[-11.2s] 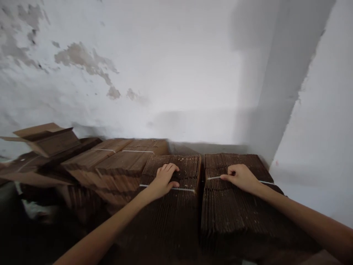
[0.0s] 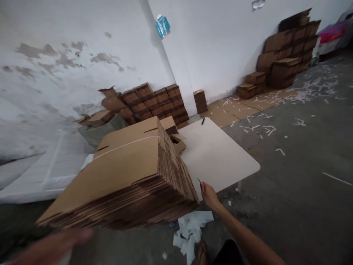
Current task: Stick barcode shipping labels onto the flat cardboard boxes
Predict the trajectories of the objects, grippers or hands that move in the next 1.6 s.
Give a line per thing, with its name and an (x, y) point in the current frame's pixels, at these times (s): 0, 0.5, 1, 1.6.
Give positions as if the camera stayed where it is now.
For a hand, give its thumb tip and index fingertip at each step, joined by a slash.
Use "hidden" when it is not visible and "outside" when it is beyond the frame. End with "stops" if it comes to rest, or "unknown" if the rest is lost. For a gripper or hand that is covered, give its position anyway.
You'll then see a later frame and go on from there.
bundle of flat cardboard boxes: (130, 173) (140, 166) (141, 168) (141, 170)
small cutter knife: (200, 182) (192, 179) (192, 177) (182, 166)
right hand: (202, 182)/(198, 187) (192, 180)/(192, 181) (190, 177)/(191, 180) (180, 165)/(180, 169)

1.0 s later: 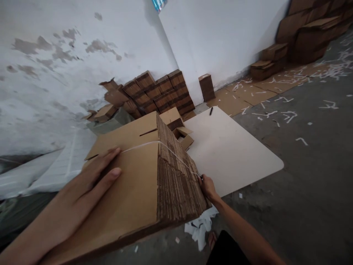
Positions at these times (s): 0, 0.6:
small cutter knife: (200, 177) (189, 174)
right hand: (199, 177)/(200, 180) (186, 175)/(186, 177)

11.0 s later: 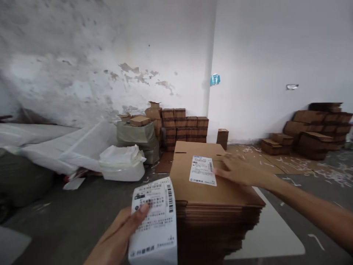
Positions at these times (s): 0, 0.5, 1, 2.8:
strip of shipping labels: (154, 221) (172, 213) (197, 200) (181, 202)
flat cardboard box: (210, 174) (284, 142) (269, 228) hidden
barcode shipping label: (202, 171) (290, 155) (264, 227) hidden
right hand: (214, 176)/(221, 168) (309, 171)/(301, 172) (245, 173)/(242, 168) (262, 181)/(259, 178)

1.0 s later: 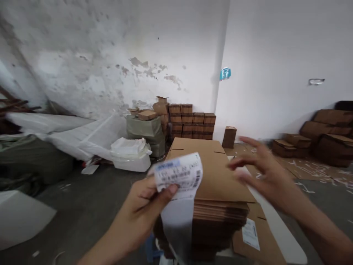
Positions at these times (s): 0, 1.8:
strip of shipping labels: (179, 199) (163, 198)
left hand: (182, 188)/(183, 181) (173, 182)/(170, 162)
right hand: (238, 175)/(237, 169) (260, 184)/(258, 181)

